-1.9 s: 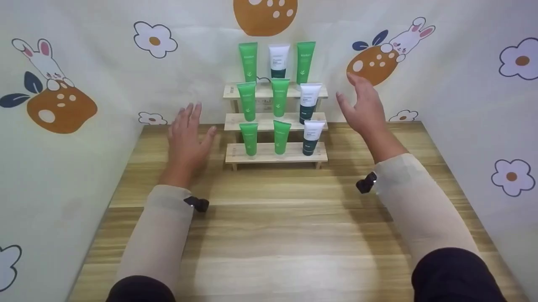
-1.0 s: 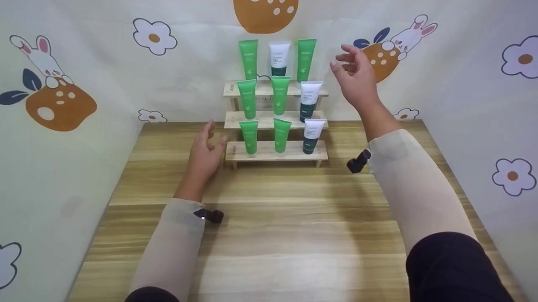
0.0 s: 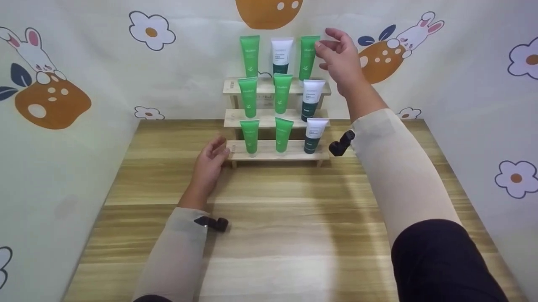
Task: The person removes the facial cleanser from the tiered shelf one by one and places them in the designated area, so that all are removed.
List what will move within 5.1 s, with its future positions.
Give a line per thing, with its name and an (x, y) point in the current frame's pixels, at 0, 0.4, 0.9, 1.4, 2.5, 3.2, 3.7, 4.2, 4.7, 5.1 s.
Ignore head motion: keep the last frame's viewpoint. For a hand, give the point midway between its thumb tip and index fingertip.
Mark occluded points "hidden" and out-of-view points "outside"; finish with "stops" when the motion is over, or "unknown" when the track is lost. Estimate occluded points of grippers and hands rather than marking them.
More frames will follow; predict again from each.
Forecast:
green cleanser tube: (308, 56) (308, 56) (315, 57) (334, 59) (352, 94) (347, 123) (346, 129) stops
right hand: (316, 40) (309, 50) (315, 53) (334, 55) (355, 88) (351, 113) (348, 119) (348, 123) (354, 118) (350, 101)

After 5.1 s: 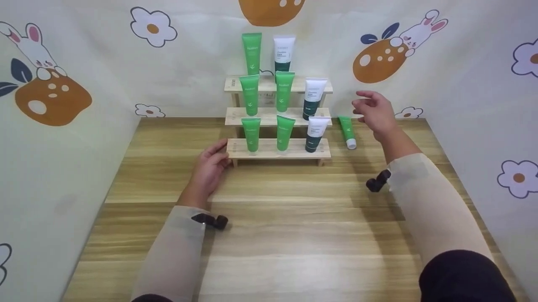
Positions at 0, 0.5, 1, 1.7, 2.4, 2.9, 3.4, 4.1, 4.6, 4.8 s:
white and dark green cleanser tube: (283, 55) (283, 55) (283, 55) (283, 55) (288, 57) (312, 61) (336, 62) (358, 78) (368, 99) (369, 107)
right hand: (351, 100) (343, 74) (323, 50) (295, 41) (294, 45) (319, 45) (344, 45) (368, 61) (378, 83) (379, 92)

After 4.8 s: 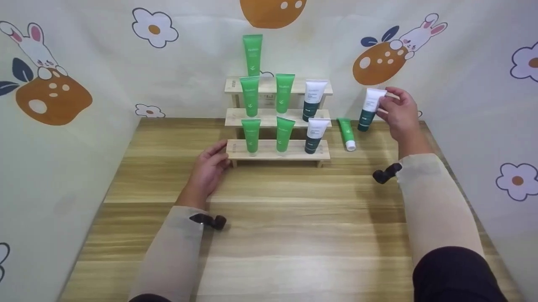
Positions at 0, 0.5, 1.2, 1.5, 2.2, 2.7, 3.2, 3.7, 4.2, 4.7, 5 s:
white and dark green cleanser tube: (369, 109) (370, 126) (366, 134) stops
right hand: (379, 94) (376, 112) (369, 119) (369, 120) (374, 119) (368, 102) (353, 87) (337, 57) (306, 41) (275, 39) (262, 41)

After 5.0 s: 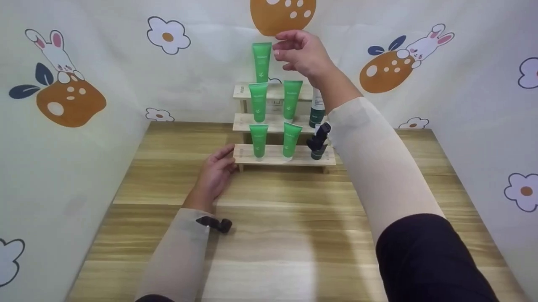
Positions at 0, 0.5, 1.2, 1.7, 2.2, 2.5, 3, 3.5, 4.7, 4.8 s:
green cleanser tube: (261, 62) (261, 63) (280, 67) (310, 67) (336, 69) (352, 77) (374, 98) (391, 117) (385, 139) (384, 140)
right hand: (271, 49) (266, 52) (286, 53) (318, 52) (344, 54) (362, 59) (384, 83) (400, 102) (391, 123) (390, 124)

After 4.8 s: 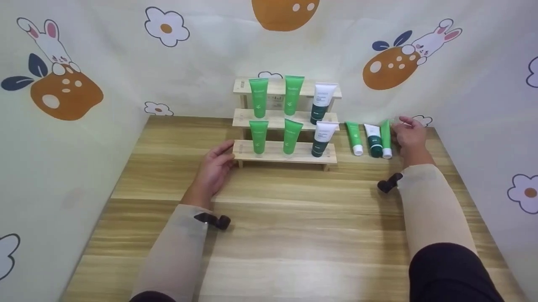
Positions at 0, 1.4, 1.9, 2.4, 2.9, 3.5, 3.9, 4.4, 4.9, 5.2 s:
white and dark green cleanser tube: (321, 103) (321, 103) (321, 103) (321, 103) (320, 103) (325, 103) (343, 106) (369, 111) (395, 117) (407, 123)
right hand: (393, 122) (378, 106) (356, 100) (340, 92) (330, 90) (333, 91) (353, 93) (379, 98) (405, 104) (418, 108)

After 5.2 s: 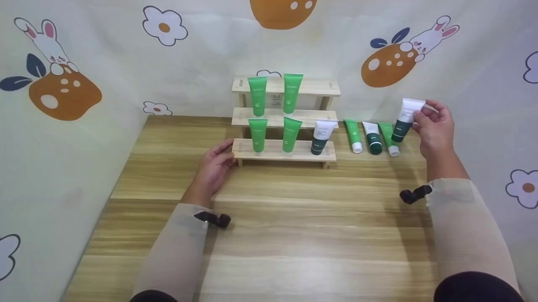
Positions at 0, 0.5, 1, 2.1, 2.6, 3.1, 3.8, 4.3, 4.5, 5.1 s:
white and dark green cleanser tube: (405, 120) (410, 130) (409, 132) (401, 135) stops
right hand: (416, 105) (420, 116) (417, 118) (414, 120) (402, 102) (379, 94) (334, 90) (309, 85) (302, 84) (298, 81)

